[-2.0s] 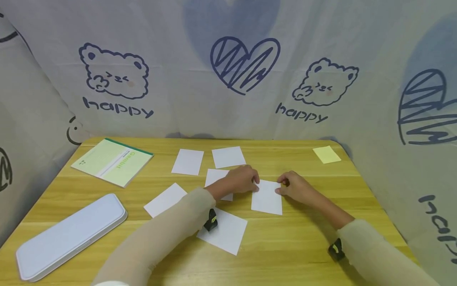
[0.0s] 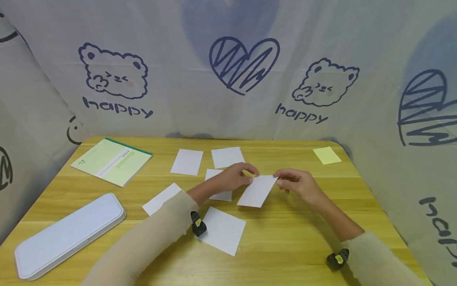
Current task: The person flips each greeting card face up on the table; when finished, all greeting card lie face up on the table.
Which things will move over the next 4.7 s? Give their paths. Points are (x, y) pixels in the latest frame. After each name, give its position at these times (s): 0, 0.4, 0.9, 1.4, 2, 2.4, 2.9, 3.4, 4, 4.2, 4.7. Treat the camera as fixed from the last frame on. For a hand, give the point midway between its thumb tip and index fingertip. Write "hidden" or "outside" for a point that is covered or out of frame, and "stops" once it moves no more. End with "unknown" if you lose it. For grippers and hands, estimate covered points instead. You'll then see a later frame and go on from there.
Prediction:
greeting card with pink carnations: (258, 191) (263, 184) (260, 183) (258, 196) (254, 199) (258, 180) (262, 167) (267, 178) (274, 171) (276, 169) (275, 163)
left hand: (253, 175) (249, 172) (245, 170) (256, 172) (256, 174) (241, 164) (235, 169) (245, 167) (254, 160) (256, 157) (257, 150)
right hand: (272, 177) (276, 173) (276, 172) (264, 170) (261, 176) (275, 168) (280, 165) (278, 160) (283, 156) (284, 154) (283, 152)

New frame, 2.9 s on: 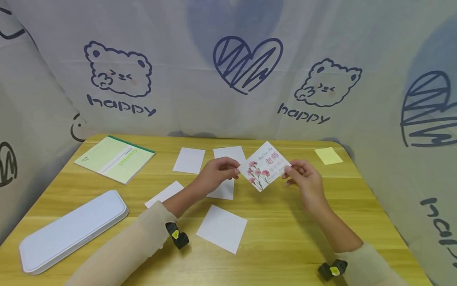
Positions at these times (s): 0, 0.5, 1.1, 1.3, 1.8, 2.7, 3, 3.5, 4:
greeting card with pink carnations: (264, 166) (269, 177) (276, 171) (278, 168) (277, 163) stops
left hand: (237, 168) (247, 166) (256, 159) (258, 156) (259, 150) (253, 145) (237, 146) (215, 148) (215, 151)
right hand: (282, 164) (280, 159) (285, 156) (286, 154) (285, 152) (281, 147) (263, 148) (239, 146) (237, 149)

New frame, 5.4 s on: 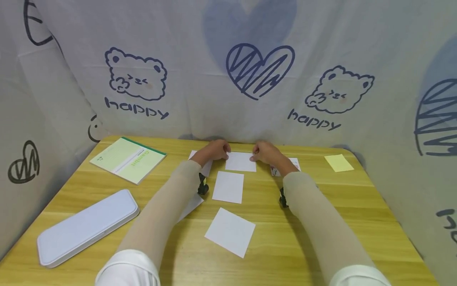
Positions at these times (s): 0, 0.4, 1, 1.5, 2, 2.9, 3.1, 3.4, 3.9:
greeting card with sunflowers: (241, 162) (242, 162) (241, 158) (242, 160) (244, 189) (252, 184) (255, 175) (255, 173) (249, 156)
left hand: (228, 154) (230, 153) (231, 148) (231, 146) (232, 170) (234, 174) (233, 173) (232, 174) (232, 169)
right hand: (249, 155) (249, 155) (250, 152) (255, 151) (262, 177) (270, 171) (274, 166) (275, 165) (263, 171)

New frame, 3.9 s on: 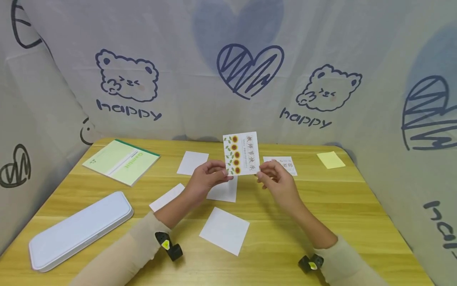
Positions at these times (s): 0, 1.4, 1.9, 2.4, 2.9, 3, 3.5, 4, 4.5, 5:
greeting card with sunflowers: (241, 154) (286, 192) (290, 193) (290, 192) (286, 193) stops
greeting card with red blossom branch: (223, 188) (223, 188) (223, 188) (223, 188) (223, 188) (223, 188) (222, 186) (221, 186) (224, 179) (227, 176)
left hand: (225, 168) (265, 178) (268, 181) (268, 179) (240, 163) (232, 163) (215, 170) (215, 171) (213, 161) (218, 155)
right hand: (256, 169) (292, 176) (293, 179) (293, 178) (273, 167) (265, 167) (234, 170) (232, 174) (234, 165) (241, 161)

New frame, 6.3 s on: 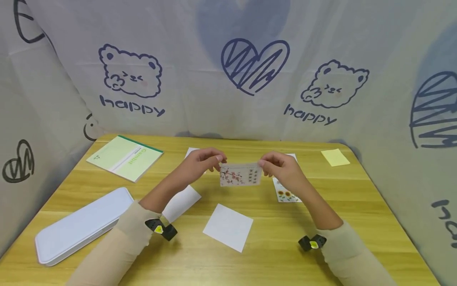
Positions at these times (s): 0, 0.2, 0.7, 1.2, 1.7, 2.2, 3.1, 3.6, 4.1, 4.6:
greeting card with red blossom branch: (241, 175) (242, 174) (234, 186) (236, 197) (242, 175) (234, 196) (241, 173) (243, 168) (247, 163) (247, 163)
left hand: (223, 159) (223, 161) (226, 158) (235, 168) (225, 161) (235, 172) (225, 162) (230, 155) (235, 152) (234, 154)
right hand: (257, 163) (258, 161) (245, 168) (239, 175) (255, 159) (240, 170) (254, 156) stops

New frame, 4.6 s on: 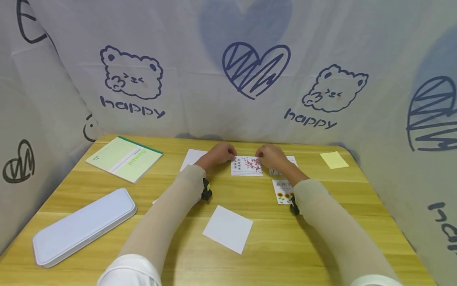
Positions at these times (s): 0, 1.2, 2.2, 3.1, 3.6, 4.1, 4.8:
greeting card with plain white back: (228, 229) (228, 229) (229, 228) (230, 224) (230, 209) (229, 193) (235, 190)
left hand: (234, 156) (221, 188) (221, 207) (220, 201) (218, 187) (217, 170) (221, 169)
right hand: (253, 158) (251, 193) (244, 219) (244, 211) (247, 196) (246, 181) (251, 176)

